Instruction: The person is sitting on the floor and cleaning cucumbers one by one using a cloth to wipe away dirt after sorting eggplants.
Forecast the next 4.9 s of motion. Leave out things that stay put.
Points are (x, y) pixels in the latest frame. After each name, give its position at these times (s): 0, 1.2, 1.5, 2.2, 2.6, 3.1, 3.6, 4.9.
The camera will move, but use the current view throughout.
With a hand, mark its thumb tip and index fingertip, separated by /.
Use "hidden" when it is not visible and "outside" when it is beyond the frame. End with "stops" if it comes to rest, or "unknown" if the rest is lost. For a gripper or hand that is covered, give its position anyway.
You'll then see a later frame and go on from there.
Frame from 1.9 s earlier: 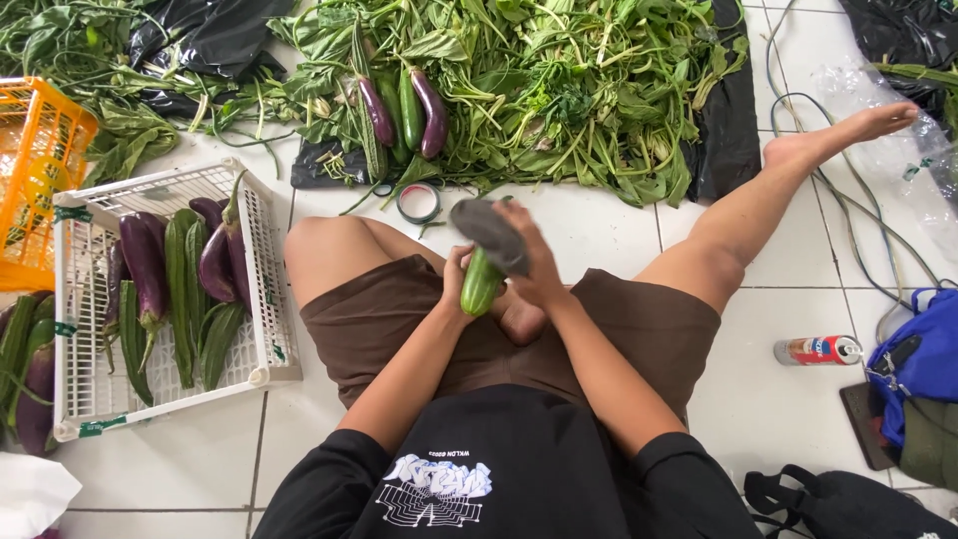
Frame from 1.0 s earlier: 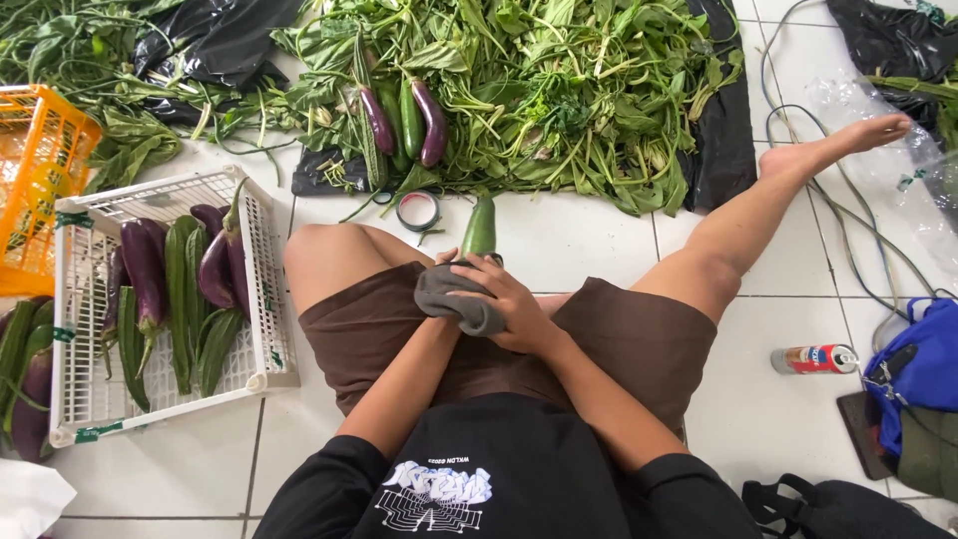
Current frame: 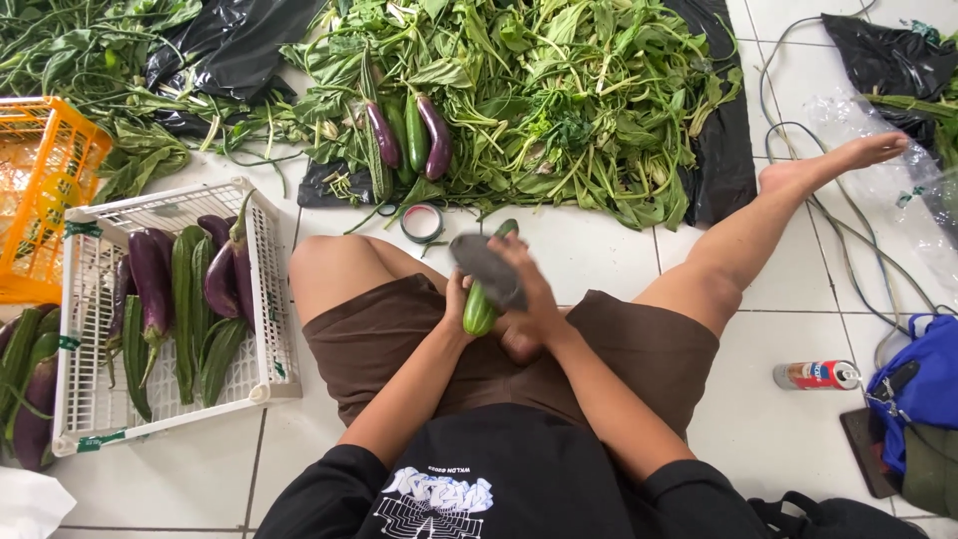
green cucumber: (488, 281) (486, 279) (485, 279) (487, 287) (483, 274) (477, 271) stops
dark gray cloth: (488, 269) (485, 271) (473, 284) (488, 260) (462, 305) stops
left hand: (473, 259)/(486, 267) (471, 259)/(481, 267) (472, 262)/(481, 270) (466, 262)/(474, 279) (464, 265)/(474, 269) (469, 261)/(481, 270) (467, 256)/(476, 267) (465, 266)/(470, 278)
right hand: (486, 293)/(490, 245) (488, 293)/(489, 246) (475, 308)/(468, 267) (492, 285)/(484, 241) (467, 329)/(457, 291) (465, 333)/(454, 288) (475, 324)/(456, 277) (468, 333)/(453, 287)

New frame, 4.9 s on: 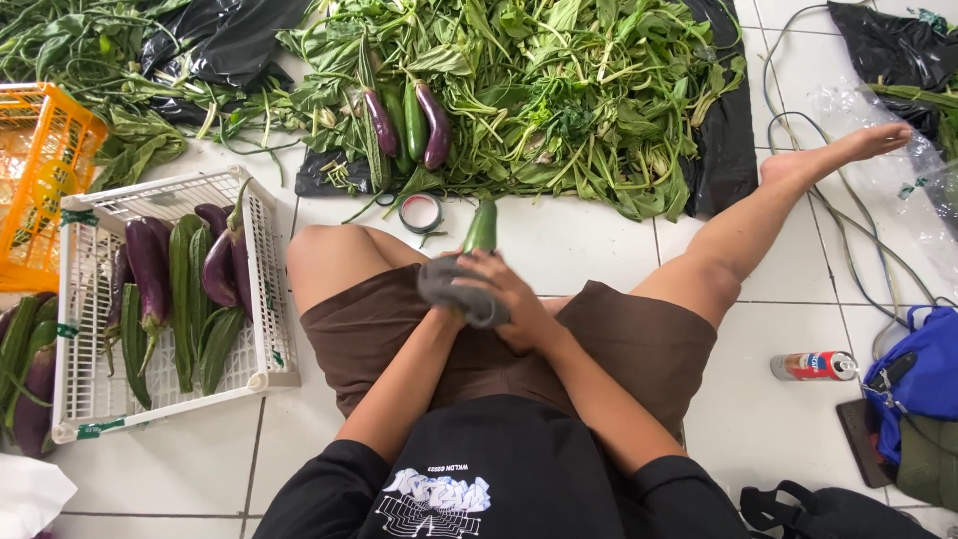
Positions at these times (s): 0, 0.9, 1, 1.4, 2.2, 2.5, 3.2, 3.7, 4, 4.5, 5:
green cucumber: (477, 258) (490, 276) (484, 266) (491, 268) (493, 262) (489, 258) (491, 261) (484, 266) (476, 253) (487, 271) (495, 276)
dark gray cloth: (458, 290) (497, 244) (478, 271) (474, 271) (542, 234) (557, 239) (553, 237) (486, 254) (449, 298) (491, 247) (514, 231)
left hand: (467, 254)/(472, 267) (470, 252)/(481, 253) (462, 247)/(470, 253) (470, 246)/(480, 251) (477, 240)/(503, 252) (471, 239)/(493, 251) (476, 238)/(502, 248) (477, 245)/(491, 259) (482, 246)/(495, 260) stops
right hand: (469, 322)/(454, 276) (495, 277)/(503, 224) (476, 313)/(480, 252) (477, 316)/(465, 266) (562, 235)/(545, 227) (589, 227)/(563, 224) (578, 226)/(559, 223) (481, 280)/(492, 230) (459, 323)/(444, 292) (491, 279)/(497, 230) (508, 247)/(508, 220)

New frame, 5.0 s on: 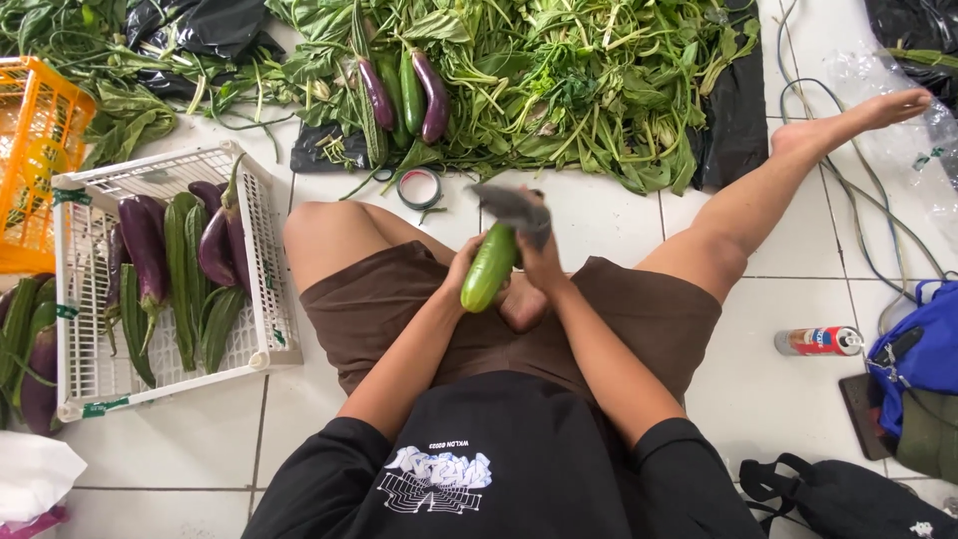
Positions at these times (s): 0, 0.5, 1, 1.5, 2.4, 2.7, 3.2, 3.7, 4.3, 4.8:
dark gray cloth: (513, 211) (450, 289) (490, 233) (521, 201) (488, 236) (446, 285) (446, 294) (483, 235) (490, 217) (481, 231)
left hand: (484, 229)/(498, 246) (475, 231)/(490, 241) (476, 227)/(485, 247) (484, 232)/(501, 243) (473, 239)/(485, 245) (460, 242)/(491, 231) (464, 240)/(494, 239) (476, 236)/(486, 247) (481, 230)/(483, 237) (470, 240)/(481, 247)
right hand: (507, 228)/(507, 200) (459, 312)/(444, 278) (487, 260)/(494, 220) (514, 222)/(519, 194) (502, 280)/(487, 225) (450, 326)/(443, 275) (443, 330)/(445, 285) (490, 264)/(487, 227) (498, 243)/(495, 207) (485, 258)/(482, 223)

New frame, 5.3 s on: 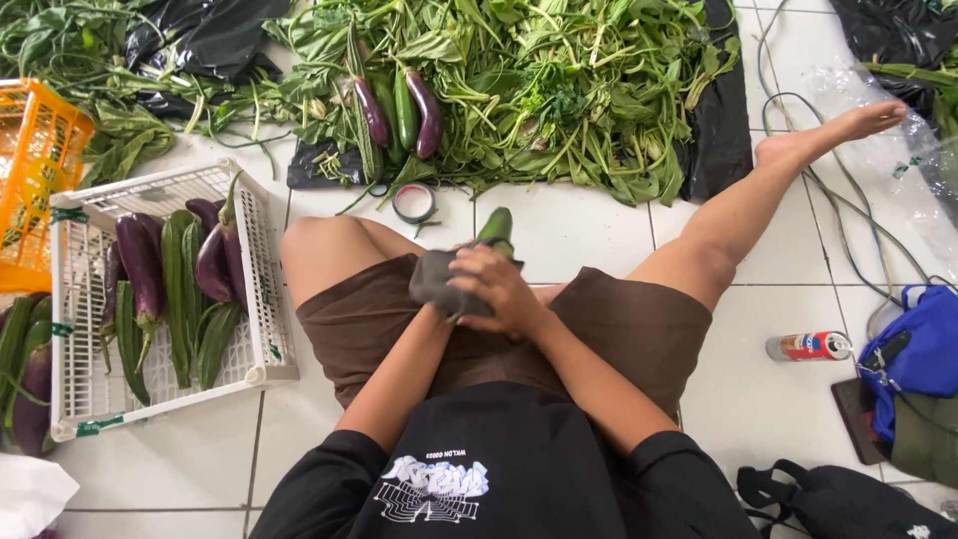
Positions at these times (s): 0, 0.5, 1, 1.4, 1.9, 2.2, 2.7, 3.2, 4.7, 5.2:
dark gray cloth: (445, 284) (442, 290) (501, 228) (456, 260) (439, 296) (510, 222) (450, 275) (463, 269) (447, 286) (502, 229)
left hand: (477, 244)/(484, 258) (476, 245)/(484, 250) (480, 247)/(492, 258) (479, 246)/(485, 257) (471, 262)/(490, 243) (485, 249)/(497, 263) (483, 248)/(491, 262) (473, 256)/(494, 256) (482, 252)/(490, 261) (481, 252)/(487, 261)
right hand: (453, 320)/(450, 278) (445, 325)/(447, 285) (509, 249)/(508, 217) (476, 293)/(464, 253) (437, 334)/(437, 295) (519, 239)/(515, 213) (459, 308)/(458, 271) (475, 305)/(474, 266) (451, 323)/(453, 283) (515, 245)/(515, 217)

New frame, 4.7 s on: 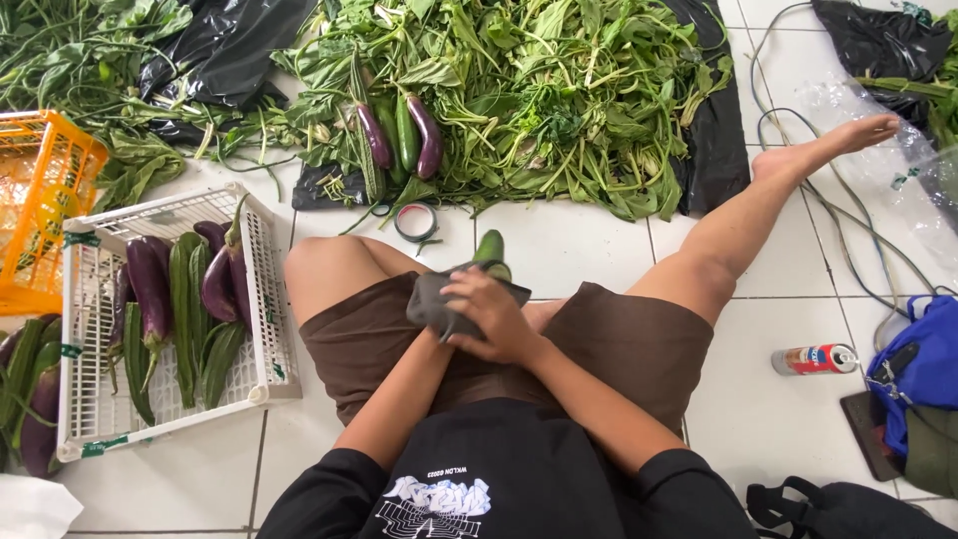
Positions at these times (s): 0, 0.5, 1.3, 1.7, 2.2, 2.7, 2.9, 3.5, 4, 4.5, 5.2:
green cucumber: (482, 280) (488, 295) (484, 296) (484, 296) (476, 278) (483, 297) (481, 279) (483, 286) (491, 298) (482, 296) (481, 296)
dark gray cloth: (442, 302) (495, 246) (463, 283) (479, 261) (433, 308) (470, 275) (436, 306) (436, 305) (503, 245) (469, 272) (466, 271)
right hand: (446, 339)/(448, 300) (507, 261)/(507, 234) (465, 313)/(465, 271) (482, 284)/(481, 250) (435, 348)/(433, 306) (470, 300)/(472, 264) (436, 344)/(437, 305) (442, 335)/(444, 299) (512, 262)/(513, 239) (477, 289)/(473, 256) (476, 292)/(471, 257)

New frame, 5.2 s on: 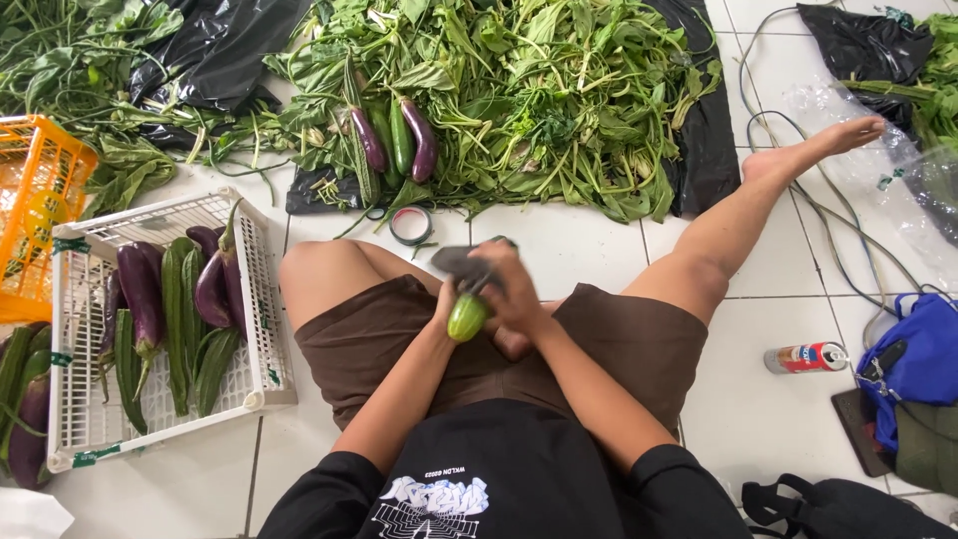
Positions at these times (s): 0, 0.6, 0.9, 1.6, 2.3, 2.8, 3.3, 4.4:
dark gray cloth: (467, 268) (444, 296) (509, 233) (506, 239) (492, 252) (445, 299) (471, 278) (461, 277)
right hand: (477, 289)/(472, 254) (449, 326)/(447, 290) (518, 253)/(519, 232) (510, 255)/(510, 233) (497, 266)/(493, 246) (448, 328)/(450, 294) (471, 300)/(471, 268) (467, 302)/(463, 267)

